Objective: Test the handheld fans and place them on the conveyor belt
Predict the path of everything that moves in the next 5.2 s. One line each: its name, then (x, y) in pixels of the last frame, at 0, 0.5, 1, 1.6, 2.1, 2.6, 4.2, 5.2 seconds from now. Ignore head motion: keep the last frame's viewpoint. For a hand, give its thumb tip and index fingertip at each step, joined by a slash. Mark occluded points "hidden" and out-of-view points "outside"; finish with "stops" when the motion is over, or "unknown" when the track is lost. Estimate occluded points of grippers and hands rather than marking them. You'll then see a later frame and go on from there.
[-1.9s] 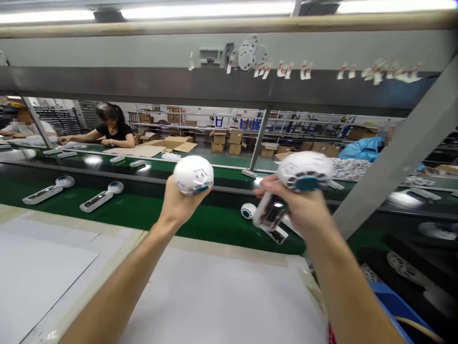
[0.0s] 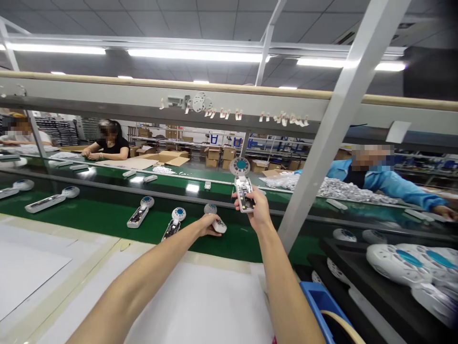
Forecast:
white handheld fan with blue center: (243, 186) (235, 176) (206, 181) (201, 184) (200, 184) (200, 186) (240, 194) (191, 223)
white handheld fan with blue center: (215, 220) (169, 175) (148, 173) (150, 173) (137, 173) (141, 175) (131, 180) (157, 208)
left hand: (224, 216)/(222, 218) (203, 197)/(199, 180) (181, 196)/(177, 170) (179, 193)/(175, 169) (181, 201)/(178, 174) (183, 197)/(180, 175) (160, 186)/(149, 181) (188, 212)/(187, 205)
right hand: (244, 193)/(240, 187) (230, 191)/(239, 167) (206, 198)/(221, 169) (202, 201)/(215, 170) (200, 205)/(213, 170) (203, 202)/(212, 174) (228, 190)/(237, 192) (239, 218)/(245, 215)

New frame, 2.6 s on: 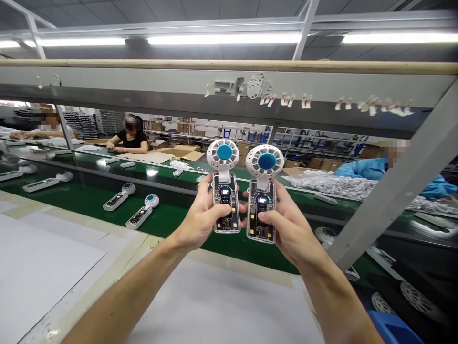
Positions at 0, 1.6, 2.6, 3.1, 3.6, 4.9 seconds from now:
white handheld fan with blue center: (263, 193) (344, 212) (237, 232) stops
white handheld fan with blue center: hidden (181, 183) (210, 218) (192, 219) stops
white handheld fan with blue center: hidden (290, 243) (290, 243) (271, 234) hidden (259, 186)
white handheld fan with blue center: hidden hidden (308, 238) (296, 237) (270, 209) (275, 188)
left hand: (237, 205)/(223, 176) (208, 189)/(196, 184) (216, 213)/(213, 204) (258, 237)/(251, 233) (232, 203)/(232, 200) (235, 207)/(221, 172)
right hand: (257, 211)/(260, 175) (296, 199)/(304, 201) (270, 222)/(277, 219) (279, 234)/(292, 229) (261, 208)/(259, 212) (265, 212)/(271, 171)

